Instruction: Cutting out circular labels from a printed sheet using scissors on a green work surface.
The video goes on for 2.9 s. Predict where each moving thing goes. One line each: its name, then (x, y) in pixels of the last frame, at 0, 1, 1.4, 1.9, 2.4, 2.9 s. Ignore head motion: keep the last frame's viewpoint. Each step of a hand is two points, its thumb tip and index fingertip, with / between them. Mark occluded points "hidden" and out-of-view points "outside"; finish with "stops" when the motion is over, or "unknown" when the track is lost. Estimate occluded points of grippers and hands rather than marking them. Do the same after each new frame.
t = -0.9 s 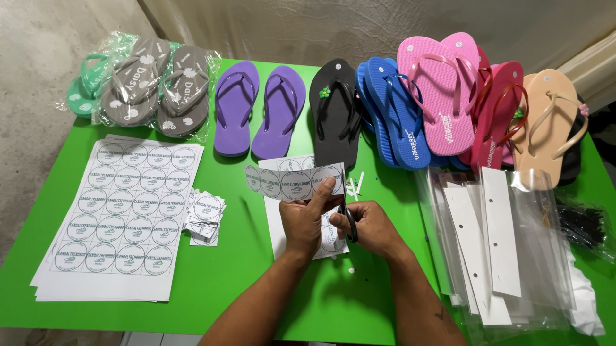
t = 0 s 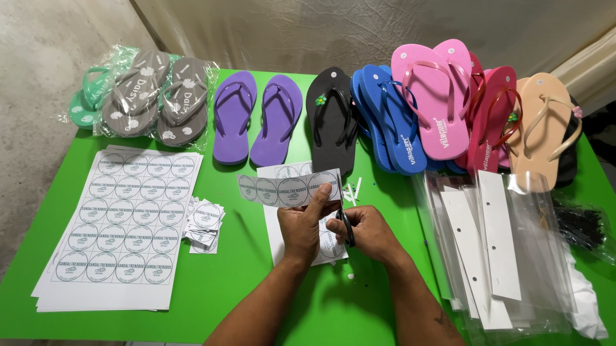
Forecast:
strip of printed circular labels: (290, 189) (268, 193) (293, 192) (305, 199) stops
left hand: (329, 187)/(322, 179) (308, 185)/(295, 178) (326, 190)/(318, 183) (340, 197)/(338, 198) (341, 200)/(338, 198) (344, 197)/(339, 193)
right hand: (324, 221)/(338, 239) (324, 234)/(335, 243) (324, 230)/(335, 242) (329, 216)/(344, 231) stops

